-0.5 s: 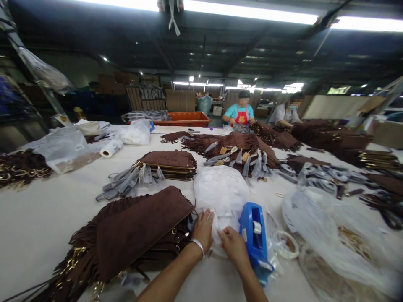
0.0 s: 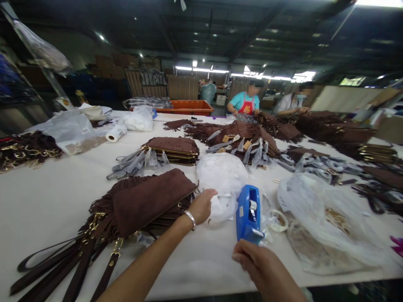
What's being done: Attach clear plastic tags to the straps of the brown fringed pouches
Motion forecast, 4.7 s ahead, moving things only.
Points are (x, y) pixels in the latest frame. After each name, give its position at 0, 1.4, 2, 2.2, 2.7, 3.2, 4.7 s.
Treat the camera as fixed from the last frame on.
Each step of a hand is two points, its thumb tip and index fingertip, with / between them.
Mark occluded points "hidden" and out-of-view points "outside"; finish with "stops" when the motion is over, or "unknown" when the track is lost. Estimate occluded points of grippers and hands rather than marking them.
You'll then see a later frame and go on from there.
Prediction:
brown fringed pouch with wrist strap: (151, 200) (153, 197) (142, 200) (138, 201) (138, 201) (137, 201) (148, 198)
clear plastic sleeve: (217, 206) outside outside outside outside outside outside
left hand: (213, 204)/(218, 195) outside outside outside outside outside (82, 271)/(102, 272)
right hand: (235, 255)/(237, 265) (96, 276)/(107, 273) outside/(67, 299) outside outside outside (98, 253)/(102, 262)

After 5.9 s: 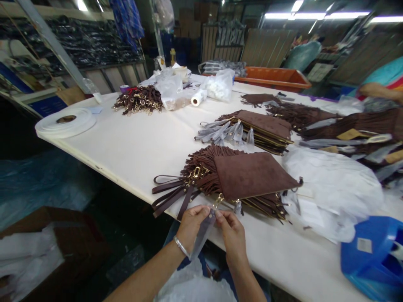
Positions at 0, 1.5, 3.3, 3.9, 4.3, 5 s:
clear plastic sleeve: (201, 236) (204, 236) hidden hidden (214, 224) (197, 232)
small piece of clear tape: hidden hidden outside outside outside (214, 207)
right hand: (219, 213)/(216, 215) (217, 213)/(217, 213) outside outside (374, 300)/outside (220, 211)/(213, 215)

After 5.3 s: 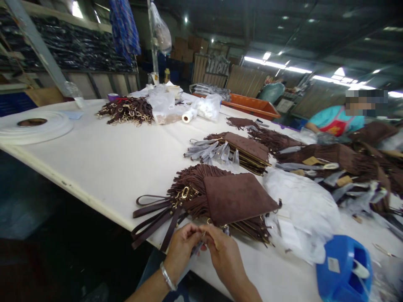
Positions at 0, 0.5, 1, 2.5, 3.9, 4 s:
clear plastic sleeve: (191, 258) (194, 255) (193, 258) (187, 270) (203, 269) (203, 269)
left hand: (203, 232)/(203, 238) (204, 242)/(204, 242) (201, 233)/(201, 240) (203, 236)/(202, 232) (204, 232)/(203, 241) (205, 232)/(205, 240)
right hand: (208, 237)/(200, 236) (211, 240)/(205, 226) (213, 241)/(208, 225) (210, 242)/(203, 236) (209, 246)/(205, 239) (209, 246)/(204, 239)

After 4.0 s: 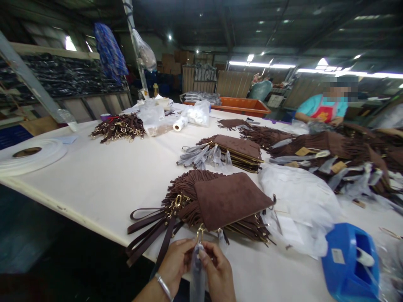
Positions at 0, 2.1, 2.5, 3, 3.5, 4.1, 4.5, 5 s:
brown fringed pouch with wrist strap: (230, 200) (227, 199) (229, 200) (220, 208) (215, 190) (232, 130) (234, 143) (234, 143)
clear plastic sleeve: (197, 277) (195, 255) (200, 271) (188, 259) hidden hidden hidden hidden
brown fringed pouch with wrist strap: hidden hidden hidden hidden hidden (217, 173) (218, 185) (219, 188)
right hand: (202, 252)/(198, 245) (201, 254)/(201, 231) (216, 262)/(214, 247) (249, 238)/(248, 216) (260, 197)/(246, 183) (246, 139)/(244, 133) (237, 164)/(236, 157) (230, 215)/(219, 203)

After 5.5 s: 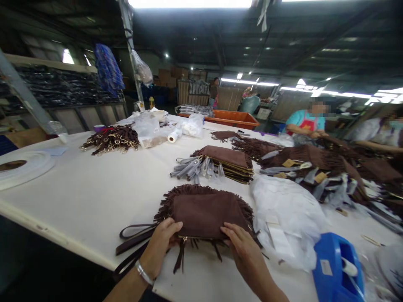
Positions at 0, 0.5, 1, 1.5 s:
left hand: (182, 222)/(183, 227) (177, 230)/(180, 237) (169, 227)/(171, 231) (164, 227)/(172, 232)

